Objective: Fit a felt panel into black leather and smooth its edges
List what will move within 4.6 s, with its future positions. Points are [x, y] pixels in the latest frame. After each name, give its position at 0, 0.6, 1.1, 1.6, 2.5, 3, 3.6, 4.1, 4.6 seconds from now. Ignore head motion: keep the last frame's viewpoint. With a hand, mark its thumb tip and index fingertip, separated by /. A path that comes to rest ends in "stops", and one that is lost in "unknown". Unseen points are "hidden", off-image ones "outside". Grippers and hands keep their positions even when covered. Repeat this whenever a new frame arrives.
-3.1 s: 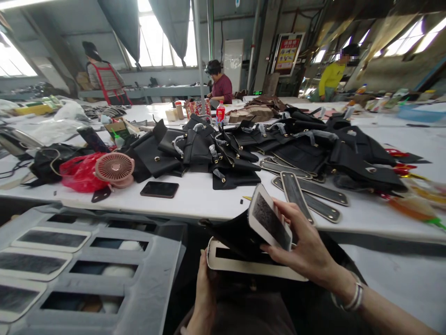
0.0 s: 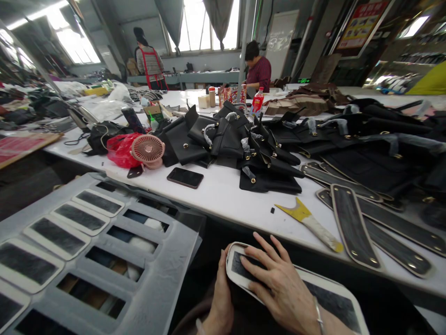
black leather bag: [261, 312] [263, 320] [263, 321] [264, 319] [290, 324] [295, 321] [300, 318] [309, 328] outside
left hand: [224, 252]/[234, 244] [226, 253]/[238, 247] [227, 252]/[239, 248] [230, 254]/[240, 251] [236, 256]/[236, 252] unknown
right hand: [254, 282]/[238, 262] [236, 274]/[233, 268] [243, 272]/[234, 267] [241, 271]/[236, 268] [235, 273]/[238, 268] [376, 281]/[362, 275] [339, 291]/[312, 284] [336, 294]/[314, 285] unknown

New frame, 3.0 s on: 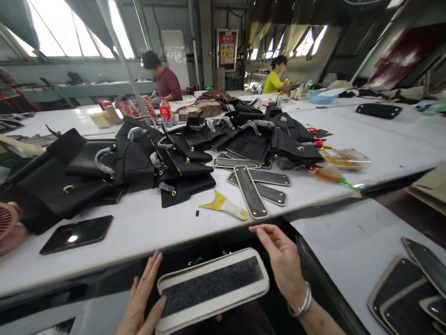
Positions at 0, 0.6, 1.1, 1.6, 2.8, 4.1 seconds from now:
dark felt panel with white border: [215, 283] [213, 281] [214, 278] [213, 287] [204, 290] [206, 285]
black leather bag: [225, 313] [229, 304] [237, 307] [239, 313] [220, 332] [227, 313]
right hand: [253, 235]/[251, 234] [252, 251]/[238, 260] [252, 254]/[241, 258] unknown

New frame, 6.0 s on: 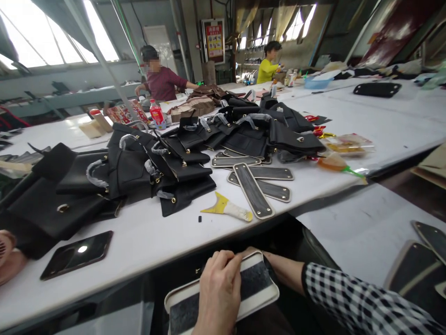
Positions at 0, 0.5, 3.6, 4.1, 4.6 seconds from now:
dark felt panel with white border: [222, 293] [223, 298] [204, 316] [195, 314] [210, 307]
black leather bag: [240, 321] [244, 325] outside outside outside
left hand: [232, 267]/[244, 262] [235, 266]/[247, 263] [200, 274]/[206, 276] unknown
right hand: [249, 252]/[247, 252] [239, 244]/[242, 246] [169, 294]/[177, 297] [161, 303]/[166, 304] [189, 290]/[182, 283]

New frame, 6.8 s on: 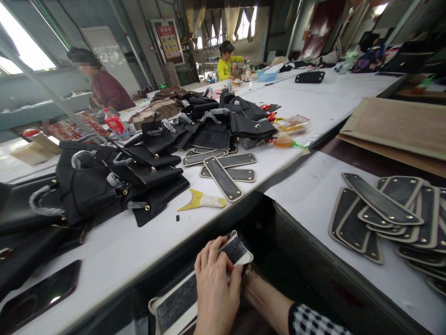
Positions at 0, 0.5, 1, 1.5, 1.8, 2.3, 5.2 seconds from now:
black leather bag: [216, 312] [216, 311] [234, 301] [227, 309] [220, 313] [209, 314] [215, 302]
left hand: [233, 266]/[234, 275] [232, 264]/[232, 269] [235, 263]/[233, 266] [225, 272]/[230, 275] [212, 286]/[218, 292] [192, 315]/[198, 315] unknown

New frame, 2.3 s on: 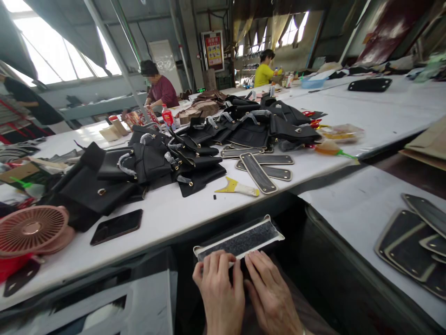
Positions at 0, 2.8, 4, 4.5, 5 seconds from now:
dark felt panel with white border: [239, 243] [234, 250] [243, 256] [245, 256] [238, 255]
black leather bag: [242, 272] [243, 272] [259, 261] [260, 265] [256, 265]
right hand: [253, 284]/[245, 260] [233, 191]/[233, 187] unknown

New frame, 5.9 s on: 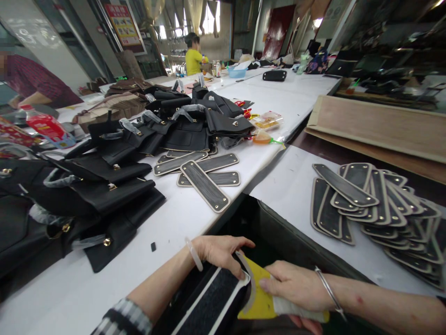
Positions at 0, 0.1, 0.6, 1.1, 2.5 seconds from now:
dark felt panel with white border: [211, 301] [211, 301] [213, 302] [219, 302] [193, 307]
black leather bag: [226, 318] [226, 318] [227, 317] [230, 316] [213, 327]
yellow notched scraper: [275, 298] [275, 297] [270, 300] [266, 307] [288, 303]
left hand: [247, 292]/[256, 248] [248, 293]/[255, 248] [248, 288]/[256, 247] [244, 284]/[256, 243] [244, 279]/[236, 232]
right hand: [262, 284]/[269, 302] [262, 283]/[270, 304] [256, 284]/[265, 306] [258, 287]/[262, 314] [269, 291]/[257, 290]

